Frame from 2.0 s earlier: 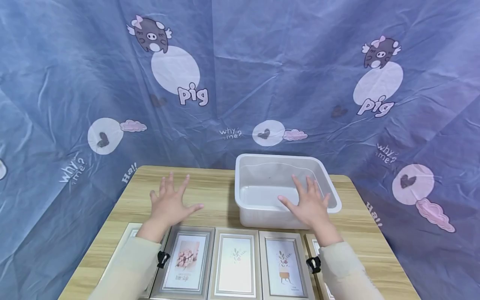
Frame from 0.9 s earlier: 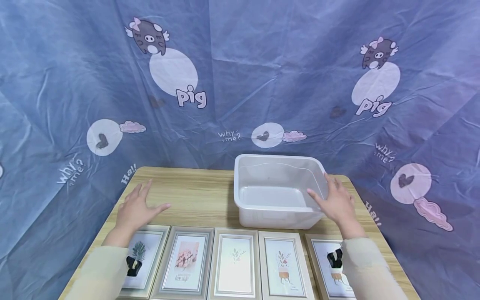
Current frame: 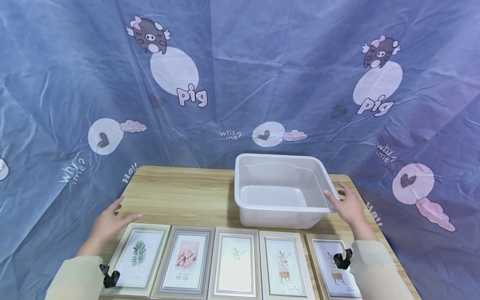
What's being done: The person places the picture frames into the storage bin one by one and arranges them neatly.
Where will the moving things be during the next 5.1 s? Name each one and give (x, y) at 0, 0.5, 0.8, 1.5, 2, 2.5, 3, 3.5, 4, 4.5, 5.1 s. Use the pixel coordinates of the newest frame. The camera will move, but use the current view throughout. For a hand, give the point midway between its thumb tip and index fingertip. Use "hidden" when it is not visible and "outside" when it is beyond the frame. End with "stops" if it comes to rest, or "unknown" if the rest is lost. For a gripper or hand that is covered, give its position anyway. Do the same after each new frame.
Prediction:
cream picture frame with green leaf print: (137, 259) (137, 259) (137, 259) (137, 259) (137, 260) (138, 261) (133, 257) (127, 251) (126, 248) (128, 237) (136, 209)
left hand: (130, 207) (122, 219) (119, 225) (121, 238) (124, 241) (125, 241) (121, 238) (117, 227) (123, 218) (124, 206) (123, 184)
right hand: (340, 187) (342, 191) (343, 193) (342, 196) stops

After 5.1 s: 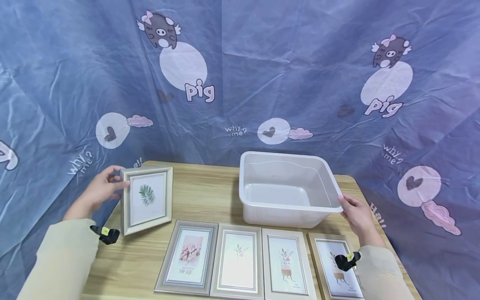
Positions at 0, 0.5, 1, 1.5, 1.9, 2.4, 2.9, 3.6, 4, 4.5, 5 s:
cream picture frame with green leaf print: (147, 199) (164, 176) (185, 153) (208, 137) (234, 136) (258, 148) (261, 162) (253, 169) (251, 173) stops
left hand: (130, 178) (141, 155) (161, 134) (187, 121) (215, 121) (245, 136) (250, 154) (249, 168) (250, 173) (253, 183) (250, 183)

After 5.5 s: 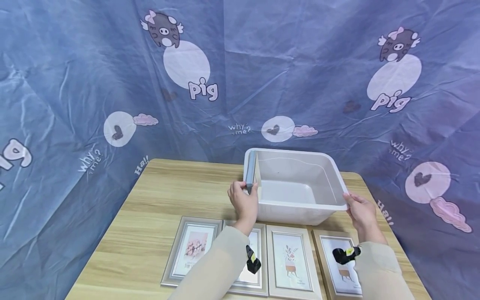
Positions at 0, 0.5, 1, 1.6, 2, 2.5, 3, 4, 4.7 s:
left hand: (256, 184) (256, 187) (257, 187) (257, 186) (256, 185) (244, 184) (226, 195) (188, 218) (185, 225)

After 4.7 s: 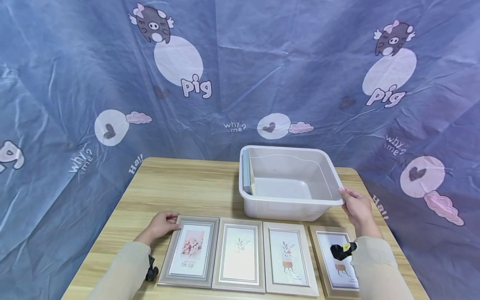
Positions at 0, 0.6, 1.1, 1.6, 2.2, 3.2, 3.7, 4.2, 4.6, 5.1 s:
gray picture frame with pink flower print: (191, 251) (188, 255) (183, 259) (179, 256) (169, 246) (174, 191) (193, 150) (230, 134) (255, 137) (266, 151)
left hand: (181, 224) (181, 221) (178, 217) (176, 206) (168, 200) (154, 162) (158, 133) (199, 118) (231, 121) (250, 142)

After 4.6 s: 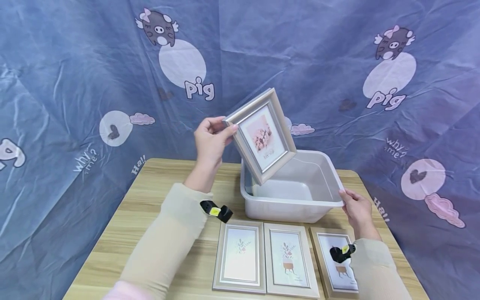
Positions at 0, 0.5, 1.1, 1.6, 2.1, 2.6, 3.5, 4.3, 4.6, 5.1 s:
gray picture frame with pink flower print: (262, 137) (270, 155) (266, 163) (265, 170) (260, 172) (256, 173) stops
left hand: (236, 123) (254, 143) (257, 160) (263, 176) (264, 183) (263, 184) (263, 187) (260, 187) (257, 185) (249, 187)

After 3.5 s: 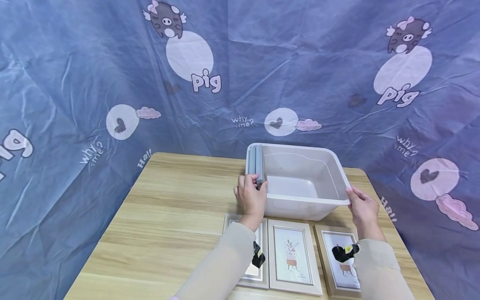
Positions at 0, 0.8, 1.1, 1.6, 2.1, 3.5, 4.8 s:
cream picture frame with potted plant print: (256, 268) (256, 268) (256, 268) (256, 268) (256, 268) (243, 249) (227, 239)
left hand: (267, 179) (263, 180) (261, 178) (253, 179) (234, 195) (231, 223) (222, 207)

